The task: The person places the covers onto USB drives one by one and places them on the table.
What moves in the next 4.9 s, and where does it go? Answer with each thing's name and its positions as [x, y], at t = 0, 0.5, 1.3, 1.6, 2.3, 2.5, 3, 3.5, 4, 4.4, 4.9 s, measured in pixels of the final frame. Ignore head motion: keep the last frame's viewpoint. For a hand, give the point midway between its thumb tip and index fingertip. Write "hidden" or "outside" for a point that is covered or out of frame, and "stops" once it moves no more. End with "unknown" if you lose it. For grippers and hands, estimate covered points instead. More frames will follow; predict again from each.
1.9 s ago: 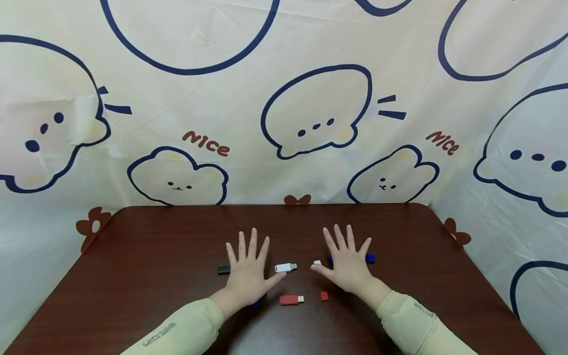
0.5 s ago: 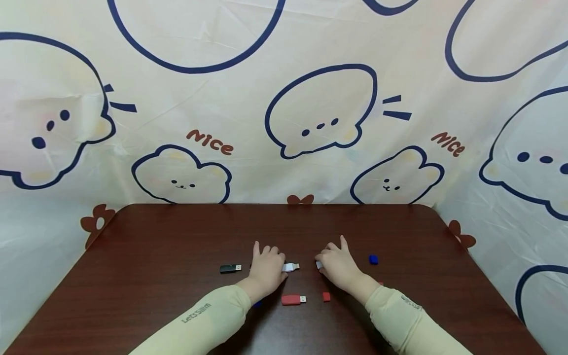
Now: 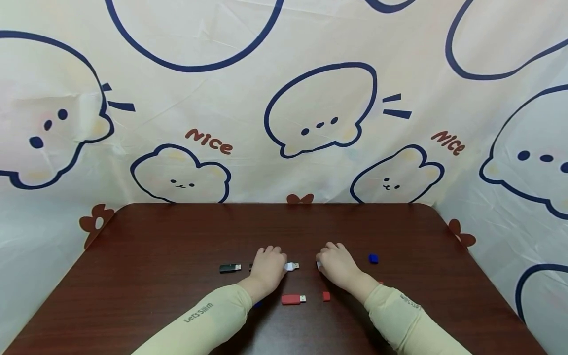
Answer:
white USB cap: [319, 264] [318, 263] [313, 260] [311, 261] [309, 262] [310, 262] stops
left hand: [279, 269] [279, 267] [280, 266] [283, 265] [286, 266] [286, 265] [286, 264] [287, 264] [290, 263] stops
right hand: [314, 266] [312, 265] [305, 262] [304, 262] [301, 263] [300, 264] [299, 263] [298, 261] [300, 259] stops

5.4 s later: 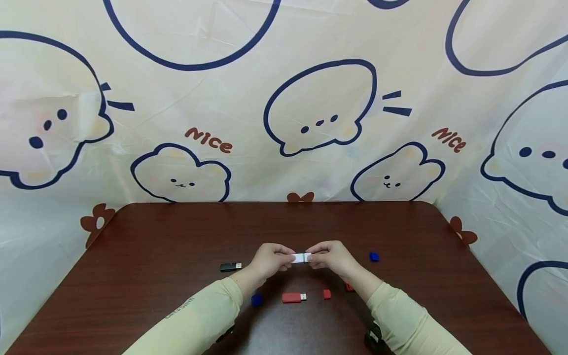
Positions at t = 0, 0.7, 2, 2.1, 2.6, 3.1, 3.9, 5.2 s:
right hand: [300, 255] [299, 256] [299, 252] [299, 252] [298, 254] [298, 256] [299, 265] [307, 267]

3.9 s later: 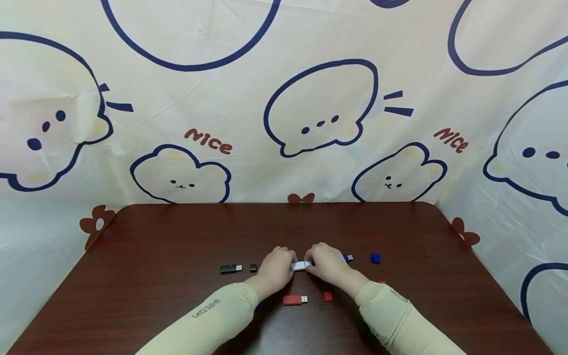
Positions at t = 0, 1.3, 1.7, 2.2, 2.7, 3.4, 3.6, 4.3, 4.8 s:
red USB drive: [295, 300] [295, 300] [295, 300] [296, 299] [298, 300] [300, 290] [300, 287] [301, 283] [301, 282]
red USB cap: [328, 296] [328, 296] [328, 296] [326, 294] [326, 295] [320, 285] [320, 282] stops
left hand: [288, 267] [289, 267] [291, 281] [288, 303] [289, 302] [292, 293] [292, 290] [293, 285] [293, 284]
right hand: [300, 267] [308, 269] [311, 279] [322, 298] [323, 297] [315, 286] [312, 285] [312, 280] [309, 280]

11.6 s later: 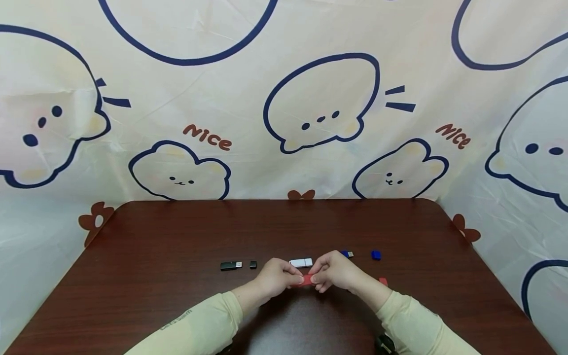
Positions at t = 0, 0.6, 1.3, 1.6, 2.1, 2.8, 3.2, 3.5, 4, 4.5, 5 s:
left hand: [299, 281] [295, 281] [295, 283] [294, 285] [293, 288] [290, 291] stops
right hand: [304, 278] [304, 276] [300, 279] [301, 284] [302, 287] [304, 290] stops

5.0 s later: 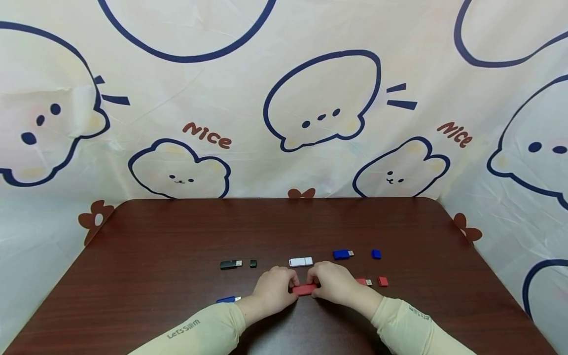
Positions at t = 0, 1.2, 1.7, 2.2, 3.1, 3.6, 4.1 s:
left hand: [291, 292] [322, 254] [331, 253] [337, 258] [335, 260] [339, 257] [340, 256]
right hand: [305, 292] [353, 251] [369, 252] [370, 253] [363, 254] [362, 248] [362, 248]

